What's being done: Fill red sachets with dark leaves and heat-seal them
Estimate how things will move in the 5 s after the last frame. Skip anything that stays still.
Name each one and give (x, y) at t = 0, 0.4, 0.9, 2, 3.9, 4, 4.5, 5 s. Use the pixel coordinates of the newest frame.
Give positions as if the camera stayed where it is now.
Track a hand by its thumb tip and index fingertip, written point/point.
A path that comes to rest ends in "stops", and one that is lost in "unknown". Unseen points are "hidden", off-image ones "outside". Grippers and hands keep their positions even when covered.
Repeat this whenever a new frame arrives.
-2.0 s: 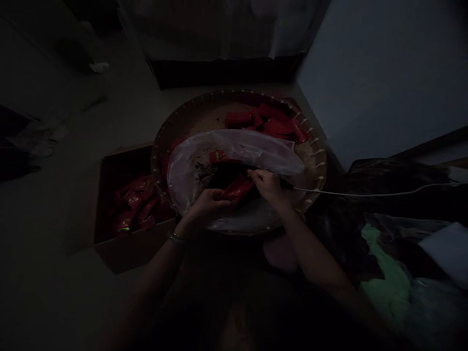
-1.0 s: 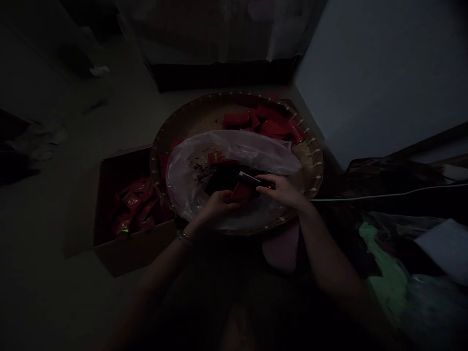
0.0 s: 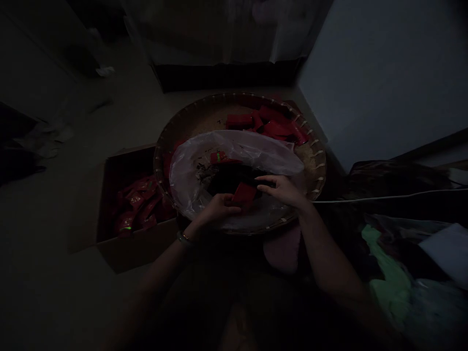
red foil sachet: hidden hidden hidden (232, 163) hidden (226, 169) (225, 184) (229, 188)
left hand: (243, 211)/(243, 203) (239, 210)/(240, 201) (239, 210)/(239, 202) (232, 210)/(232, 203) (213, 186)/(206, 176) (215, 187)/(205, 173) (220, 190)/(220, 187) (222, 193)/(224, 189)
right hand: (258, 187)/(253, 180) (261, 188)/(256, 179) (257, 187)/(253, 181) (235, 179)/(235, 182) unknown

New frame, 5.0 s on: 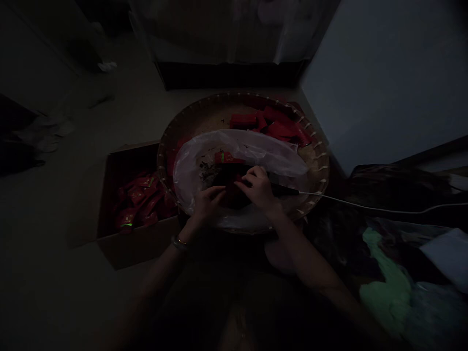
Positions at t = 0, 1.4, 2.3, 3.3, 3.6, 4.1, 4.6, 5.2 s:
red foil sachet: (233, 187) (233, 190) (220, 182) (219, 184) (220, 185) (221, 185) (224, 185) (226, 186)
handful of dark leaves: hidden hidden hidden (236, 182) (243, 183) (245, 185) (248, 182) (254, 178)
left hand: (226, 192)/(227, 188) (227, 196)/(231, 184) (219, 191)/(218, 176) (220, 190)/(218, 176) (220, 191)/(219, 177) (221, 192)/(221, 177) (224, 192)/(224, 178) (228, 193)/(228, 178)

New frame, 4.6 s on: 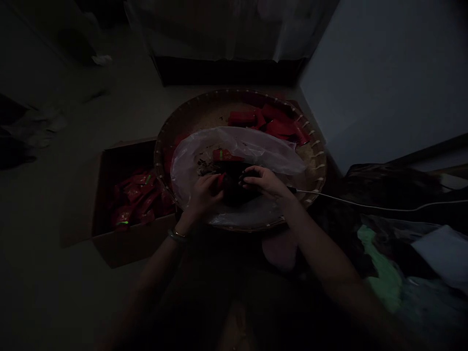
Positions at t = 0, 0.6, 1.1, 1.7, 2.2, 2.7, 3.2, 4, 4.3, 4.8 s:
handful of dark leaves: (246, 179) (252, 176) (245, 177) (241, 177) (238, 176) (235, 179) hidden hidden hidden hidden
right hand: (244, 181)/(244, 172) (256, 169)/(248, 166) (243, 188)/(237, 175) (243, 182)/(233, 175) (241, 182)/(230, 173) (237, 184)/(228, 178) (236, 184)/(231, 182) (231, 193)/(231, 187) (243, 186)/(234, 175) (239, 181)/(235, 177)

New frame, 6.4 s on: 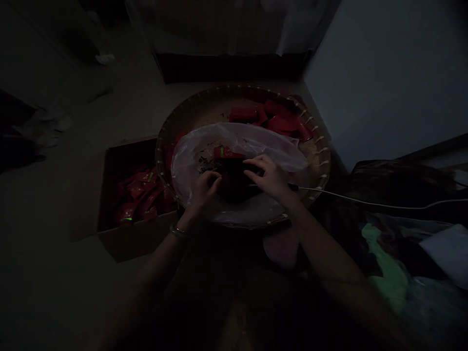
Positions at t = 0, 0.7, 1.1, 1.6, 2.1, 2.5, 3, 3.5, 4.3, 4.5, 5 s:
red foil sachet: (231, 179) (235, 181) (232, 181) (232, 183) (232, 184) (234, 182) (233, 181) (245, 183) (244, 188) stops
black corded heat sealer: (288, 186) (288, 186) (288, 186) (288, 186) (288, 186) (288, 186) (268, 180) (270, 176) stops
left hand: (220, 178)/(221, 179) (228, 195)/(228, 183) (228, 181)/(227, 181) (236, 190)/(234, 182) (238, 194)/(234, 188) (238, 199)/(234, 189) (239, 196)/(236, 186) (250, 199)/(248, 189) (245, 205)/(246, 196) stops
right hand: (244, 171)/(241, 165) (244, 180)/(247, 182) (247, 174)/(246, 172) (232, 174)/(234, 175) (229, 172)/(229, 171) (241, 163)/(237, 172) (260, 185)/(258, 174) (256, 180)/(254, 167) (252, 175)/(247, 168) (256, 172)/(252, 165) (252, 175)/(249, 168)

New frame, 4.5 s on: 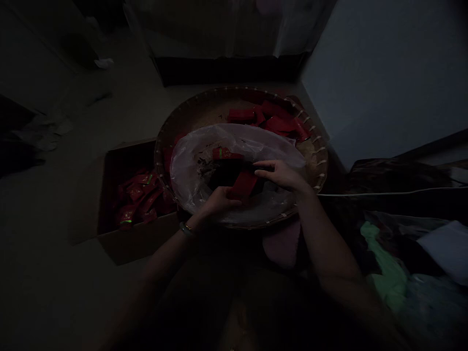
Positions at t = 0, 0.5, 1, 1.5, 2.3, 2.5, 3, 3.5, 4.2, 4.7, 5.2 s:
red foil sachet: (243, 187) (241, 188) (241, 186) (229, 179) (236, 184) (217, 172) hidden hidden hidden hidden hidden
red foil sachet: (222, 153) (222, 153) (222, 153) (222, 153) (222, 153) (222, 153) (222, 153) (221, 155) (223, 171) (231, 169) (229, 169)
black corded heat sealer: (264, 174) (264, 175) (265, 174) (264, 183) (269, 186) stops
translucent plastic bag of dark leaves: (235, 175) (235, 175) (235, 175) (235, 175) (235, 175) (235, 175) (235, 175) (235, 175) (235, 175) (236, 161) (235, 173)
left hand: (242, 205)/(244, 197) (242, 204)/(242, 196) (239, 202)/(240, 194) (228, 198)/(227, 190) (232, 202)/(231, 197) (220, 185)/(218, 180) (211, 171)/(207, 168) (214, 173)/(212, 170) (216, 173)/(215, 169) (259, 132)/(259, 127) (219, 169)/(219, 162)
right hand: (254, 173)/(251, 166) (251, 176)/(247, 168) (252, 175)/(249, 165) (250, 177)/(247, 172) (239, 163)/(242, 171) (250, 156)/(240, 168) (237, 161)/(235, 157) (230, 164)/(226, 154) (232, 179)/(229, 179) (235, 180)/(232, 182) (236, 180)/(233, 180)

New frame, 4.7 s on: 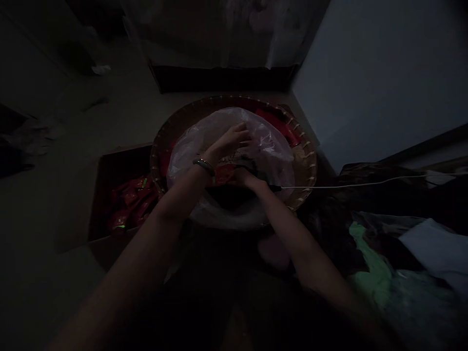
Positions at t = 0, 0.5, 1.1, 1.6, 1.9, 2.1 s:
translucent plastic bag of dark leaves: (230, 166) (226, 177) stops
left hand: (251, 139)/(251, 134) (214, 173)/(214, 167) (222, 186)/(226, 186) (216, 179)/(212, 178) (219, 188)/(215, 181) (220, 186)/(217, 182)
right hand: (229, 184)/(226, 187) (231, 184)/(228, 184) (232, 174)/(226, 165) (227, 183)/(229, 167) (235, 183)/(238, 172) (238, 182)/(241, 170)

